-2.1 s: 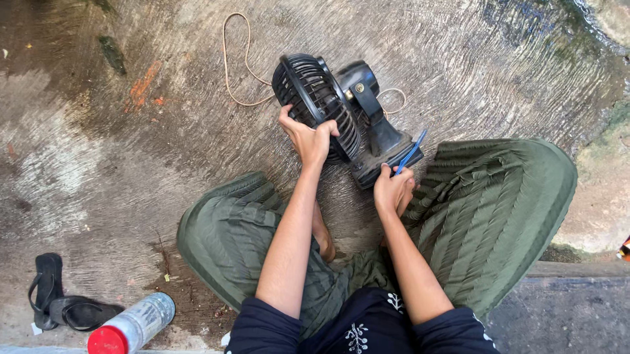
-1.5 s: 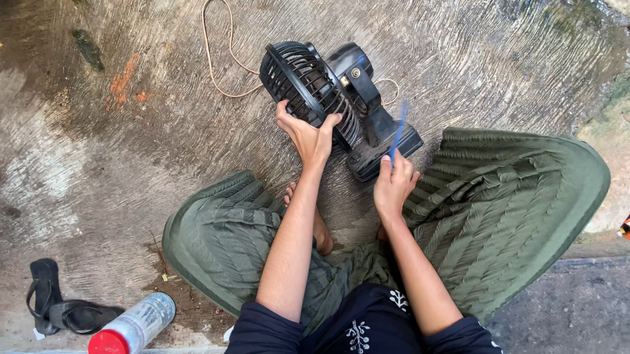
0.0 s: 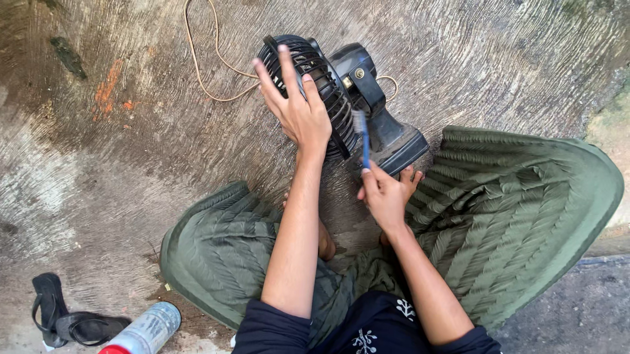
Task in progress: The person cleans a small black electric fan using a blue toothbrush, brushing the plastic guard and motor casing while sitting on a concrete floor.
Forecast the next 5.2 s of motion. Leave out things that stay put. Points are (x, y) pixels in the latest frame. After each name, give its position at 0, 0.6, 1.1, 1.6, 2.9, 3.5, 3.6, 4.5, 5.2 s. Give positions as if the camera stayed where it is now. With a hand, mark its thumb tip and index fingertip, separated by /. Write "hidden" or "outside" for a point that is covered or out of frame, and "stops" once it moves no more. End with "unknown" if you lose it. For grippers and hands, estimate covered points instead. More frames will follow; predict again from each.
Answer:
small black electric fan: (339, 100) (334, 98) (325, 105) (318, 107) (313, 109) (315, 110) (315, 108) (326, 108) (334, 106)
blue toothbrush: (365, 152) (357, 129) (342, 169) (398, 106) (382, 120) (404, 129) (411, 122) outside (459, 73)
left hand: (306, 77)/(283, 54) (308, 85)/(294, 61) (305, 90)/(289, 67) (302, 90)/(287, 68) (304, 92)/(287, 69) (305, 92)/(287, 69) (304, 92)/(286, 69) (306, 84)/(289, 61) (307, 87)/(289, 64)
right hand: (370, 169)/(373, 152) (354, 155)/(363, 130) (344, 188)/(342, 171) (388, 123)/(395, 115) (354, 123)/(357, 120) (411, 123)/(410, 126) (413, 118)/(413, 120) outside (462, 62)/(446, 76)

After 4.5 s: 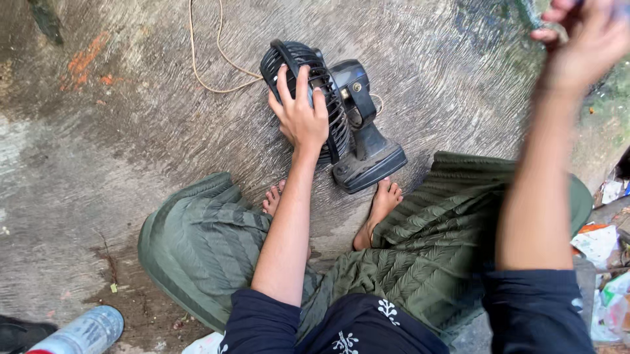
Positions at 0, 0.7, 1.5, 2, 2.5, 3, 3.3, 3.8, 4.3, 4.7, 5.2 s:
blue toothbrush: (583, 5) (440, 102) (433, 105) (384, 118) (405, 105) (365, 137) (401, 107) (373, 131) (395, 97) (382, 137) (391, 132)
right hand: (509, 31)/(497, 36) (443, 93)/(429, 103) (428, 101)/(415, 100) (378, 115)/(372, 109) (400, 99)/(388, 103) (360, 135)/(357, 123) (396, 102)/(386, 108) (361, 128)/(360, 122) (385, 92)/(389, 96) (368, 132)/(366, 125) (383, 129)/(378, 124)

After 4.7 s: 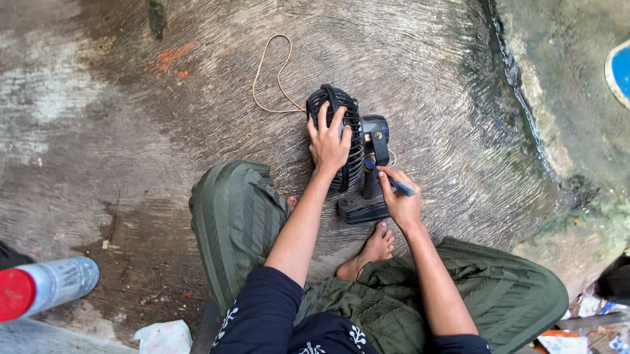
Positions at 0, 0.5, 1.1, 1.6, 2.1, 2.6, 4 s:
blue toothbrush: (392, 181) (400, 180) (367, 186) (365, 192) (359, 184) (363, 189) (404, 175)
right hand: (382, 174)/(381, 169) (394, 176)/(390, 171) (360, 179)/(361, 171) (365, 194)/(359, 178) (362, 191)/(356, 176) (358, 183)/(356, 172) (402, 172)/(399, 160)

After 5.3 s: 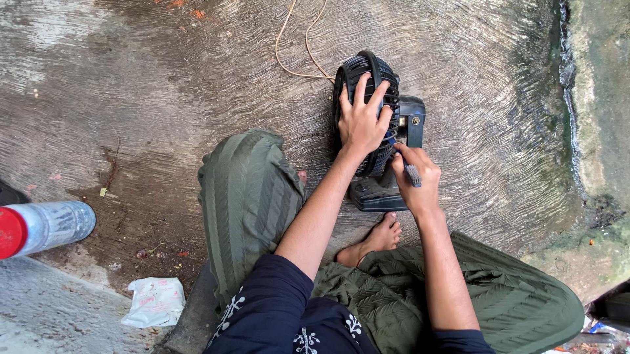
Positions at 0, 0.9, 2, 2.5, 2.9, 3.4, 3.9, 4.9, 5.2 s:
blue toothbrush: (405, 161) (396, 168) (423, 169) (409, 171) (394, 176) (409, 170) (400, 170) (451, 179) (422, 179)
left hand: (385, 109)/(386, 83) (385, 110)/(385, 85) (383, 111)/(383, 86) (382, 110)/(383, 85) (382, 111)/(382, 86) (379, 111)/(381, 85) (378, 110)/(378, 85) (376, 111)/(376, 86) (373, 112)/(374, 88)
right hand: (397, 155)/(396, 144) (392, 163)/(391, 151) (425, 164)/(416, 157) (403, 161)/(396, 159) (392, 165)/(388, 156) (405, 159)/(392, 157) (399, 158)/(388, 156) (445, 174)/(444, 165) (416, 175)/(414, 178)

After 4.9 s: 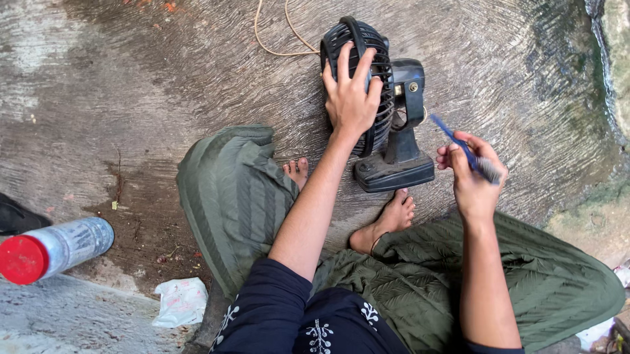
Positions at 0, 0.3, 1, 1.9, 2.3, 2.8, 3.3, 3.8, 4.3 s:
small black electric fan: (378, 102) (379, 106) (381, 107) (378, 104) (374, 99) (367, 92) stops
blue toothbrush: (465, 148) (433, 149) (430, 158) (407, 150) (393, 159) (392, 157) (381, 159) (386, 158) (385, 166)
left hand: (374, 80)/(371, 51) (370, 81)/(368, 53) (365, 89)/(364, 58) (363, 92)/(360, 61) (365, 88)/(360, 60) stops
right hand: (457, 145)/(456, 134) (426, 146)/(425, 148) (412, 151)/(409, 129) (405, 145)/(407, 123) (389, 149)/(397, 131) (389, 153)/(393, 143) (388, 150)/(379, 155) (389, 141)/(379, 147) (383, 148)/(374, 161)

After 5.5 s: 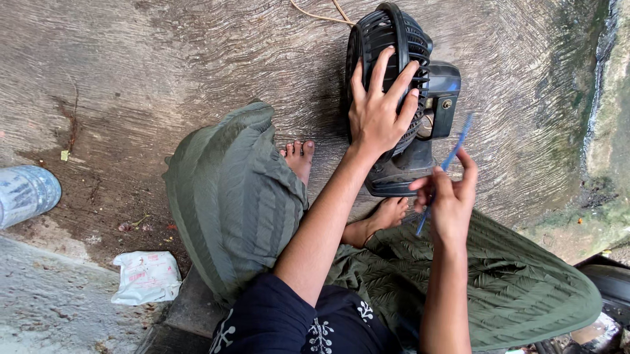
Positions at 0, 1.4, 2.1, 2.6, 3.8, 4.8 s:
blue toothbrush: (444, 169) (413, 157) (400, 171) (406, 168) (411, 171) (412, 167)
right hand: (439, 170)/(452, 148) (403, 177)/(419, 156) (388, 186)/(405, 163) (400, 165)/(404, 147) (407, 178)/(418, 154) (403, 178)/(420, 155)

